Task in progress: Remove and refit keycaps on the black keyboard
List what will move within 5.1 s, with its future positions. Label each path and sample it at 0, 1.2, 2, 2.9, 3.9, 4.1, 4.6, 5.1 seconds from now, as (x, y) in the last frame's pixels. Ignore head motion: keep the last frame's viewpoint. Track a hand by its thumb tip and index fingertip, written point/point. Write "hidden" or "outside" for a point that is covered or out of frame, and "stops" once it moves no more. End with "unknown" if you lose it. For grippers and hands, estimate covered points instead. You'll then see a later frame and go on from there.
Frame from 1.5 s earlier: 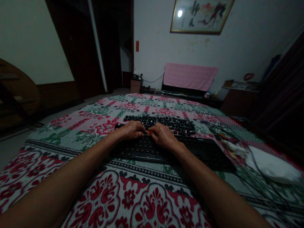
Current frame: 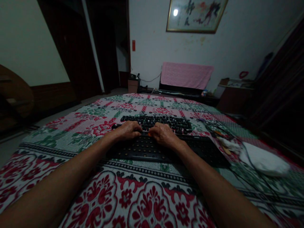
orange cleaning putty: (150, 134) (157, 133) (152, 138) (156, 137) (155, 141) (156, 141) (153, 143) (153, 145)
right hand: (154, 133)/(150, 134) (161, 133)/(157, 132) (157, 138)/(153, 139) (160, 135)/(156, 136) (159, 141)/(155, 141) (159, 140)/(155, 141) (158, 142)/(153, 143) (156, 145)/(152, 145)

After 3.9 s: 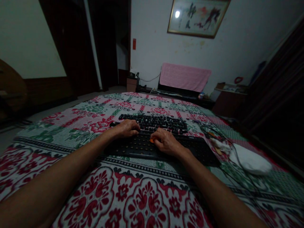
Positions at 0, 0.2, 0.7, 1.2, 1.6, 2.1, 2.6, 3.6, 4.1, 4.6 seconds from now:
orange cleaning putty: (152, 140) (153, 139) (150, 142) (150, 144) (150, 143) (150, 142) (151, 142) (150, 146) (150, 146) (144, 147)
right hand: (156, 140)/(152, 140) (156, 139)/(152, 139) (155, 141)/(150, 141) (153, 143)/(149, 143) (153, 143)/(148, 143) (153, 144)/(148, 142) (154, 143)/(150, 141) (153, 145)/(148, 144) (153, 147)/(148, 147) (148, 147)/(144, 146)

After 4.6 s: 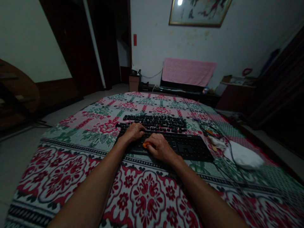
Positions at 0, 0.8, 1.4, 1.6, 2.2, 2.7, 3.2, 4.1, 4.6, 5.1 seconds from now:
orange cleaning putty: (146, 145) (151, 138) (155, 146) (154, 145) (156, 149) (156, 147) (157, 142) (155, 136) (156, 134) (161, 131)
right hand: (149, 145)/(146, 144) (154, 139)/(150, 139) (158, 146)/(154, 148) (158, 145)/(152, 146) (160, 148)/(155, 149) (160, 146)/(156, 146) (160, 142)/(156, 142) (158, 137)/(155, 137) (158, 135)/(155, 134) (164, 132)/(159, 131)

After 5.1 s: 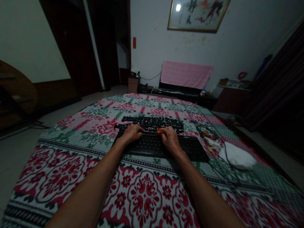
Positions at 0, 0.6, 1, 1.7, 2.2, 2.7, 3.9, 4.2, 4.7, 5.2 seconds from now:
orange cleaning putty: (159, 132) (156, 132) (154, 135) (163, 129) (162, 131) (164, 134) (167, 134) (163, 134) (171, 133) (170, 137)
left hand: (141, 133)/(143, 131) (141, 133)/(143, 131) (141, 134)/(143, 131) (141, 133)/(144, 131) (141, 133)/(144, 131) (141, 134)/(144, 131) (148, 135)/(150, 133) stops
right hand: (161, 133)/(157, 132) (158, 133)/(154, 132) (156, 133)/(152, 133) (165, 130)/(161, 129) (165, 131)/(162, 131) (165, 132)/(163, 133) (169, 134)/(166, 133) (166, 134)/(162, 133) (174, 134)/(170, 133) (170, 138)/(168, 139)

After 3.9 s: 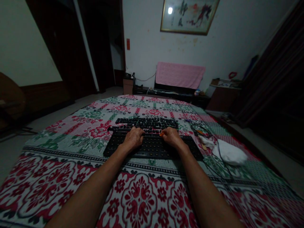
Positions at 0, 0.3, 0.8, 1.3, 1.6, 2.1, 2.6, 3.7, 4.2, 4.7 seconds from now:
orange cleaning putty: (162, 134) (158, 134) (166, 133) (164, 138) (162, 137) (161, 140) (158, 139) (155, 139) (151, 139) (150, 142)
right hand: (164, 134)/(160, 134) (161, 134)/(157, 134) (169, 134)/(164, 133) (165, 138)/(163, 139) (164, 138)/(161, 138) (164, 140)/(160, 140) (161, 139)/(157, 140) (159, 141)/(153, 139) (156, 140)/(150, 139) (155, 143)/(149, 142)

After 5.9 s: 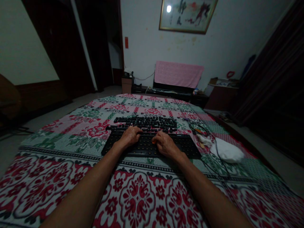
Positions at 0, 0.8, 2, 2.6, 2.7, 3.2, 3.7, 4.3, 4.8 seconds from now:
orange cleaning putty: (154, 142) (164, 136) (163, 141) (160, 140) (156, 146) (156, 146) (157, 146) (149, 147) (151, 147)
left hand: (139, 135)/(143, 132) (139, 135)/(143, 132) (139, 135)/(143, 132) (139, 135)/(142, 132) (139, 135)/(142, 132) (139, 139)/(142, 135) (140, 142)/(141, 136) stops
right hand: (159, 141)/(154, 142) (167, 136)/(163, 137) (167, 139)/(164, 142) (162, 142)/(159, 143) (159, 145)/(156, 145) (159, 146)/(154, 145) (160, 147)/(156, 147) (153, 146)/(148, 147) (157, 146)/(151, 148)

